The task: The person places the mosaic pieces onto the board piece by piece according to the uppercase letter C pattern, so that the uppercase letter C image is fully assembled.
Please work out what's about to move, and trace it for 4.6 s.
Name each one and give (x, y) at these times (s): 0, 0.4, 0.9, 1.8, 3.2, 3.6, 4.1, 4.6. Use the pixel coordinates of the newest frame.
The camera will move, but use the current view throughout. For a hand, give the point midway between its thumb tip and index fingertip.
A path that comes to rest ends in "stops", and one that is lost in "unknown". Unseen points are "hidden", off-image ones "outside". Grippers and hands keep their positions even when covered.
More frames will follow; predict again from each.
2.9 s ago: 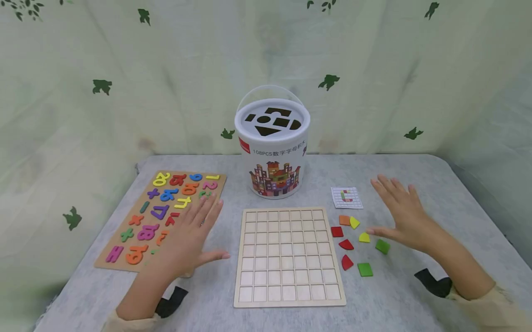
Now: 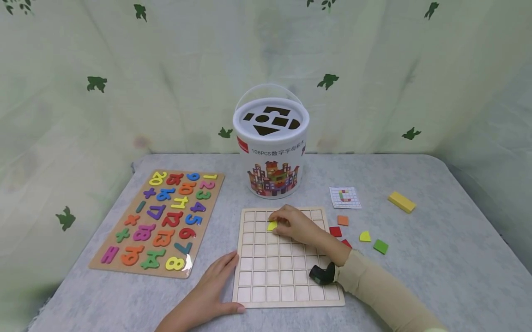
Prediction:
red square tile: (335, 231) (335, 231) (335, 231) (336, 231) (286, 226) stops
right hand: (263, 226) (264, 226) (293, 211) (327, 232) (277, 226) (275, 225) (284, 219) (336, 223)

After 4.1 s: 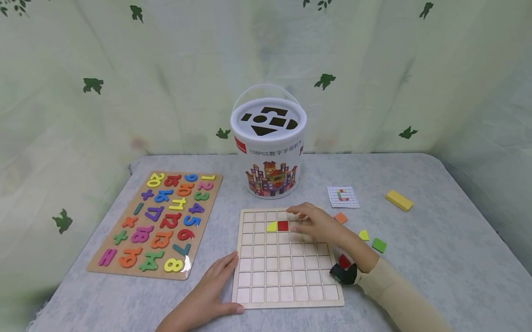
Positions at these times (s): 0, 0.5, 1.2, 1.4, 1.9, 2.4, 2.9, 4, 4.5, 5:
yellow quarter-circle tile: (363, 235) (361, 235) (359, 235) (358, 235) (325, 215) (295, 219) (294, 225) stops
right hand: (282, 219) (334, 223) (347, 236) (345, 235) (315, 216) (285, 219) (284, 223) (329, 215) (364, 236) (367, 241)

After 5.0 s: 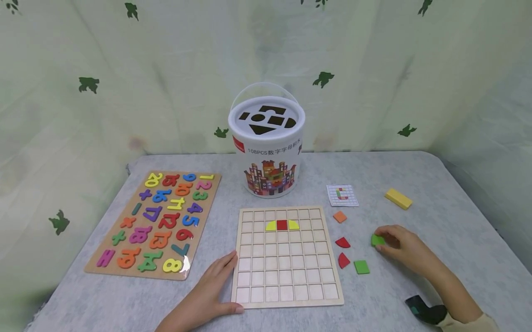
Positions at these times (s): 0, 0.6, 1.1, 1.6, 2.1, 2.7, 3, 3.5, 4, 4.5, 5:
green square tile: (378, 240) (339, 220) (282, 222) (273, 236) stops
green square tile: (362, 267) (362, 267) (362, 267) (362, 267) (362, 267) (362, 267) (362, 267) (362, 267) (361, 267) (352, 257) (311, 238)
right hand: (366, 240) (329, 222) (274, 222) (263, 237) (264, 236) (272, 231) (299, 232) (343, 255) (352, 268) (343, 258) (302, 240)

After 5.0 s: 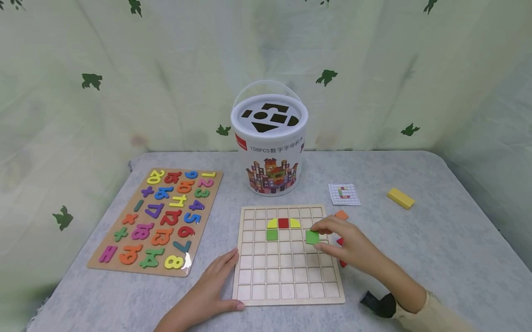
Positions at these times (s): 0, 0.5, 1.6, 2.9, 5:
green square tile: (313, 237) (276, 240) (272, 247) stops
red quarter-circle tile: (341, 242) (341, 242) (341, 242) (345, 241) (272, 259)
right hand: (304, 238) (269, 242) (267, 247) (336, 243) (265, 260)

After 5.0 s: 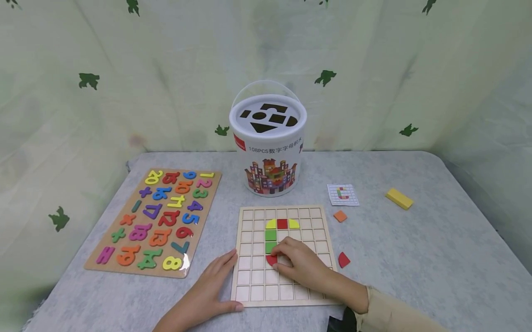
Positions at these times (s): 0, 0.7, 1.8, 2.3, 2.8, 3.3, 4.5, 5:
orange square tile: (340, 216) (340, 216) (337, 223) (300, 251) (286, 260) stops
right hand: (263, 261) (302, 229) (327, 225) (292, 252) (277, 262) (278, 257) (334, 257) (326, 255)

